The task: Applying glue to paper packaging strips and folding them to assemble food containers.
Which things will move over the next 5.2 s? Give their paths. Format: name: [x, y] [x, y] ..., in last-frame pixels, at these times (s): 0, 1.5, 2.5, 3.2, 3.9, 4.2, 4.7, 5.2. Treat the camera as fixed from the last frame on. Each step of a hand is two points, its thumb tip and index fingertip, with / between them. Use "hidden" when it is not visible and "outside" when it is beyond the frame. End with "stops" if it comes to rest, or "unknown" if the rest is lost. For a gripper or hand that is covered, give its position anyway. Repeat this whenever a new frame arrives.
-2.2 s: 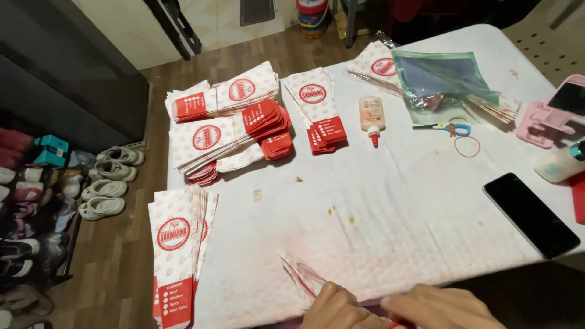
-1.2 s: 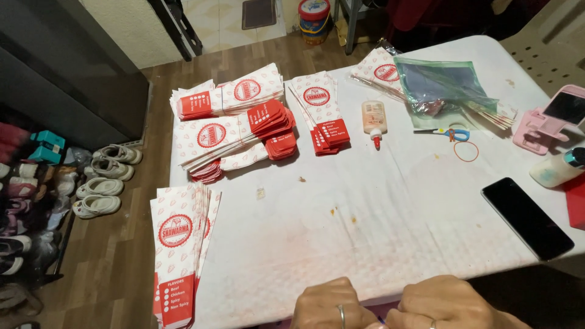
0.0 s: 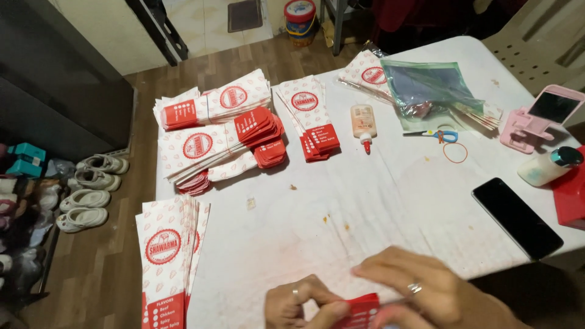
bunch of red and white shawarma wrappers: [361, 313] [340, 103] [314, 111] stops
stack of red and white shawarma wrappers: [168, 267] [165, 262] [177, 258] stops
red and white shawarma wrapper: hidden hidden [239, 259] [344, 225] stops
left hand: [345, 302]/[338, 304] [182, 270]/[149, 272] [258, 297]/[237, 264] [306, 290]/[307, 275] [365, 304]/[363, 295] [363, 297]/[362, 291] [356, 294]/[359, 287] [346, 298]/[346, 287]
right hand: [380, 303]/[362, 275] [388, 116]/[381, 104] [314, 265]/[310, 244] [361, 278]/[353, 246] [375, 301]/[371, 288] [374, 298]/[372, 291] [378, 290]/[374, 288] [384, 286]/[374, 278]

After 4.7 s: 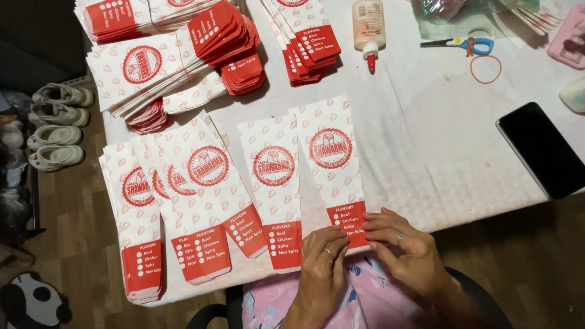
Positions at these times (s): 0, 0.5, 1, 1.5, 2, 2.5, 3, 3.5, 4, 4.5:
red and white shawarma wrapper: [335, 171] [336, 172] [393, 158] [452, 137] [452, 137] [452, 137] [452, 137] [452, 137] [472, 132] [475, 133]
red and white shawarma wrapper: [277, 189] [277, 189] [317, 181] [383, 161] [381, 162] [380, 162] [379, 162] [378, 160] [419, 147] [433, 144]
left hand: [345, 244]/[348, 237] [333, 250]/[334, 238] [365, 249]/[331, 211] [401, 247]/[390, 212] [394, 247]/[393, 238] [393, 239]/[391, 236] [382, 235]/[391, 226] [375, 238]/[399, 218] [431, 220]/[447, 202] [454, 215]/[466, 200]
right hand: [370, 240]/[365, 238] [378, 236]/[367, 229] [397, 244]/[402, 212] [422, 237]/[430, 210] [402, 247]/[404, 230] [408, 238]/[405, 232] [416, 232]/[410, 230] [437, 222]/[425, 216] [488, 207]/[492, 191] [499, 207]/[502, 191]

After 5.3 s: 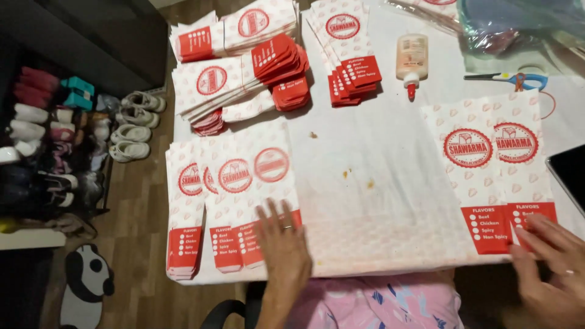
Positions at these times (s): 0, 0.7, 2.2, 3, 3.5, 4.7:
red and white shawarma wrapper: [275, 187] [343, 181] [352, 187] [362, 186] [381, 184] [418, 181]
red and white shawarma wrapper: [240, 196] [286, 187] stops
left hand: [298, 227]/[280, 201] [292, 247]/[297, 216] [362, 263]/[361, 258] [361, 262]/[376, 242] [363, 257]/[388, 240] [418, 255]/[435, 233]
right hand: [515, 243]/[519, 231] [362, 274]/[355, 244] [373, 260]/[373, 259] [417, 256]/[403, 249] [396, 263]/[399, 249] [488, 251]/[494, 234]

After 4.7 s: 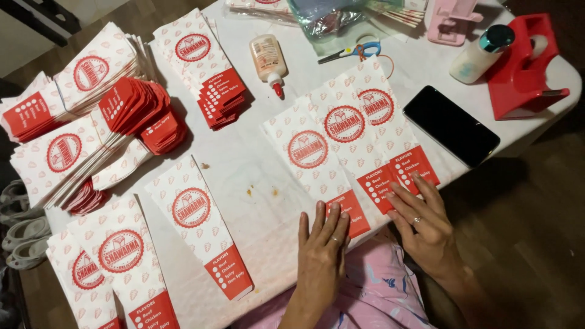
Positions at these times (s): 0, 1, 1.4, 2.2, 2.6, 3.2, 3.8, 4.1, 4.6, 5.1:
red and white shawarma wrapper: [319, 169] [327, 160] stops
red and white shawarma wrapper: [202, 227] [202, 229] [215, 219] [238, 213] [240, 214] [244, 214] [246, 214] [250, 212] [258, 206] [265, 199]
left hand: [342, 238]/[347, 213] [234, 266]/[223, 243] [263, 259]/[245, 236] [273, 297]/[265, 278] [279, 291]/[271, 283] [272, 283]/[270, 279] [262, 288]/[266, 271] [273, 282]/[274, 256] [288, 270]/[275, 247] [305, 272]/[287, 243]
right hand: [391, 210]/[388, 194] [389, 215]/[387, 204] [298, 275]/[284, 261] [284, 293]/[266, 277] [287, 288]/[278, 278] [283, 280]/[282, 279] [292, 272]/[283, 275] [314, 266]/[306, 261] [358, 236]/[355, 224] [357, 235]/[353, 218]

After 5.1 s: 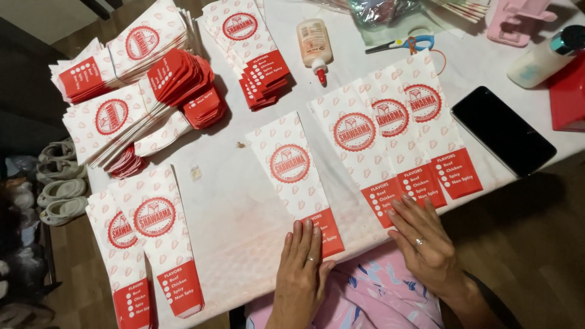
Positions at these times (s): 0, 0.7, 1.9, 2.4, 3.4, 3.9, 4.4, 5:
stack of red and white shawarma wrappers: [122, 256] [122, 256] [136, 259] [147, 254] stops
red and white shawarma wrapper: [299, 184] [332, 166] stops
red and white shawarma wrapper: [162, 239] [162, 239] [224, 213] [214, 218] [245, 212] [246, 213] [255, 206] [297, 182]
left hand: [333, 260]/[319, 229] [367, 240]/[354, 211] [264, 237]/[232, 218] [209, 272]/[208, 257] [285, 289]/[276, 279] [275, 282]/[276, 276] [274, 285]/[281, 259] [317, 256]/[322, 233]
right hand: [391, 231]/[390, 213] [393, 231]/[388, 213] [321, 262]/[314, 248] [268, 298]/[248, 275] [295, 287]/[289, 279] [293, 277]/[290, 274] [317, 261]/[309, 257] [358, 238]/[353, 225]

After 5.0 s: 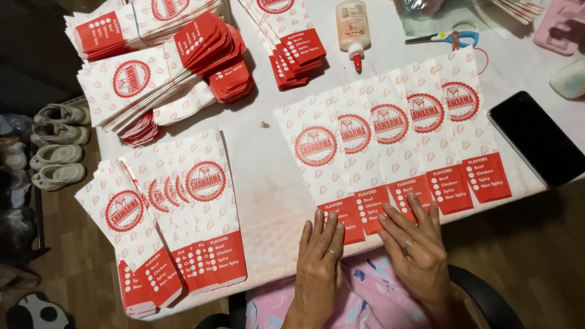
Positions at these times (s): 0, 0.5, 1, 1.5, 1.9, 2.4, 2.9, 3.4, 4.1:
red and white shawarma wrapper: [211, 202] [211, 202] [212, 203] [247, 189] [250, 187] [252, 186] [288, 176] stops
left hand: [335, 246]/[344, 223] [334, 247]/[342, 223] [252, 250]/[223, 230] [308, 236]/[279, 208] [271, 249]/[257, 224] [295, 238]/[279, 214] [329, 237]/[313, 208] [307, 264]/[306, 248] [311, 269]/[307, 259]
right hand: [381, 231]/[378, 217] [385, 231]/[383, 218] [374, 232]/[373, 222] [345, 247]/[340, 227] [345, 245]/[341, 226] [344, 247]/[340, 226] [344, 247]/[340, 228] [343, 245]/[336, 230] [323, 264]/[318, 251]

